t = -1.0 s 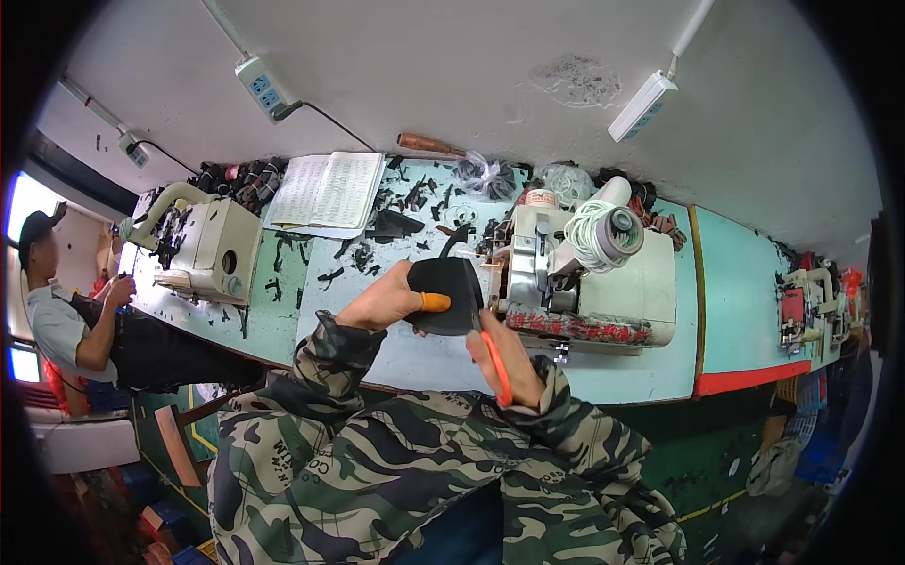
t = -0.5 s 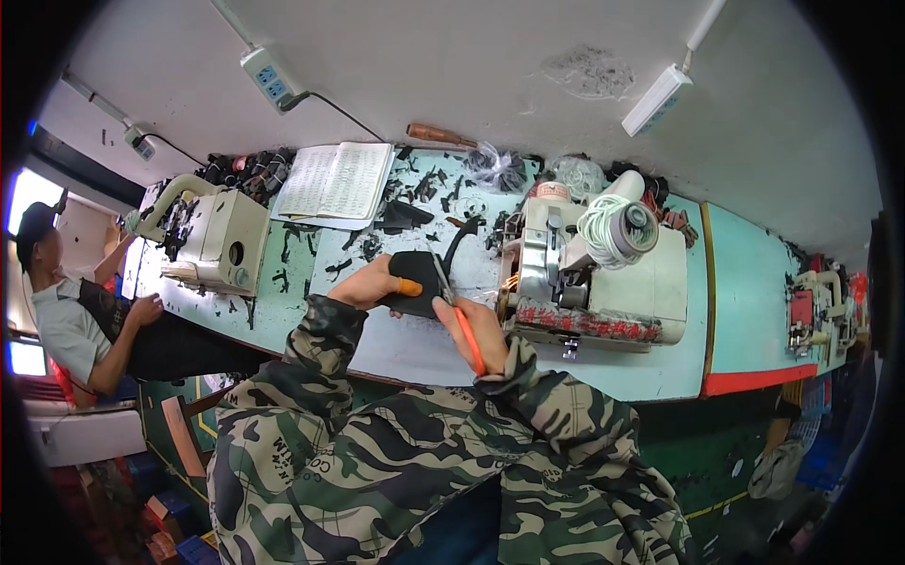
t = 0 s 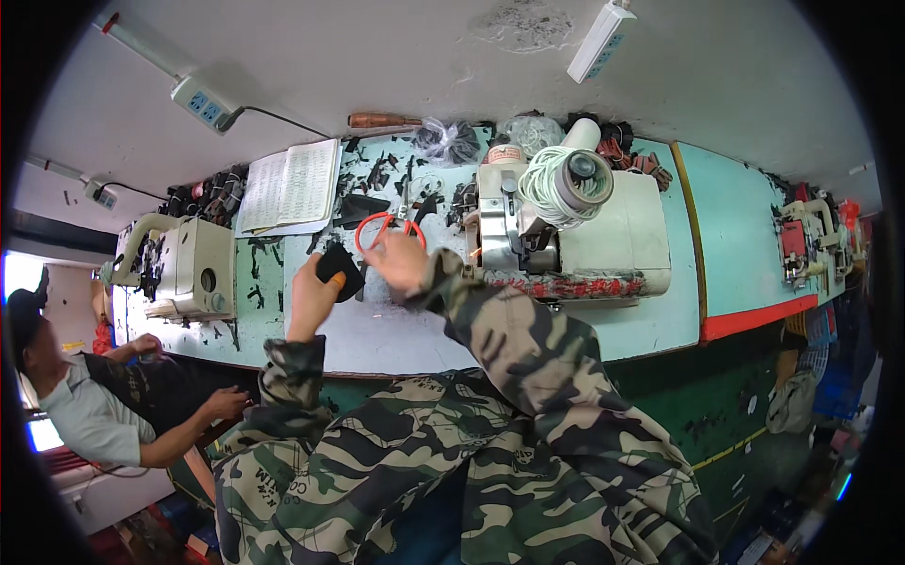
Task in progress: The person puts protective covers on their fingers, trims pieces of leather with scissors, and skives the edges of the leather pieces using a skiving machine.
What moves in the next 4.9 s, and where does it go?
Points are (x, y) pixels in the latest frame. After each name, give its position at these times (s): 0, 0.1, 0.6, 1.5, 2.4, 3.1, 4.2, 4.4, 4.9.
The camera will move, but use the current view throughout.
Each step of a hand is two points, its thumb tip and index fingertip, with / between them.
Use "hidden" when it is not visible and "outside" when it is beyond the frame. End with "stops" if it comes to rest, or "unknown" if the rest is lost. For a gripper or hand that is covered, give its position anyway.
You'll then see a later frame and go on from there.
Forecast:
black leather piece: (339, 270) (364, 273) (491, 306) (545, 286) (551, 310) (385, 270) stops
left hand: (344, 282)/(340, 272) (361, 295)/(359, 286) (482, 282)/(482, 289) (531, 285)/(537, 296) (526, 290)/(534, 306) (386, 306)/(383, 309) (469, 309)/(473, 317) stops
right hand: (359, 263)/(383, 261) (358, 288)/(377, 291) (519, 306)/(514, 301) (537, 325)/(551, 300) (576, 313)/(576, 305) (556, 341)/(557, 340) (541, 321)/(544, 320) stops

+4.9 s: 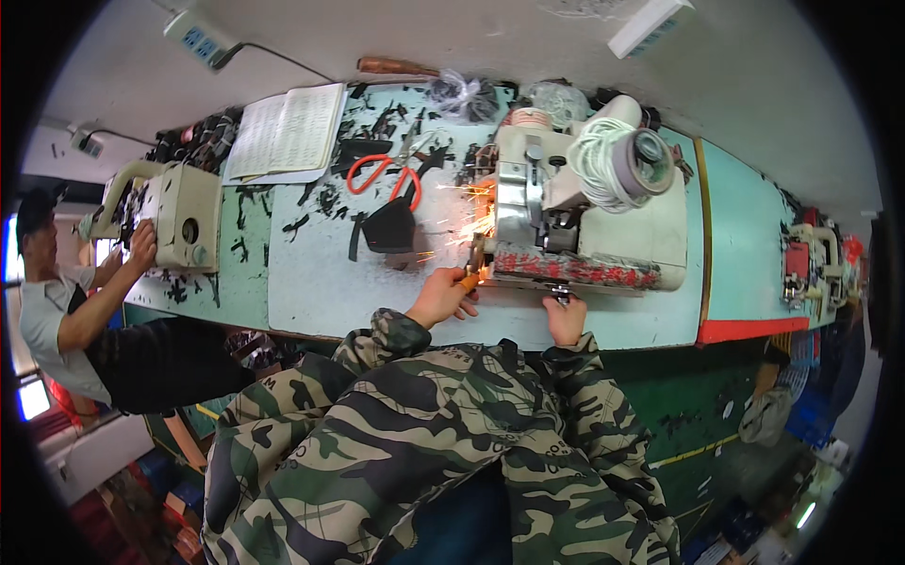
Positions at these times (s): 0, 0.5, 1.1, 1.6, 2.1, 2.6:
left hand: (476, 279)/(477, 287) (471, 277)/(473, 285) (481, 260)/(475, 251) (472, 259)/(470, 248) (445, 184)/(447, 184) (455, 178)/(462, 182)

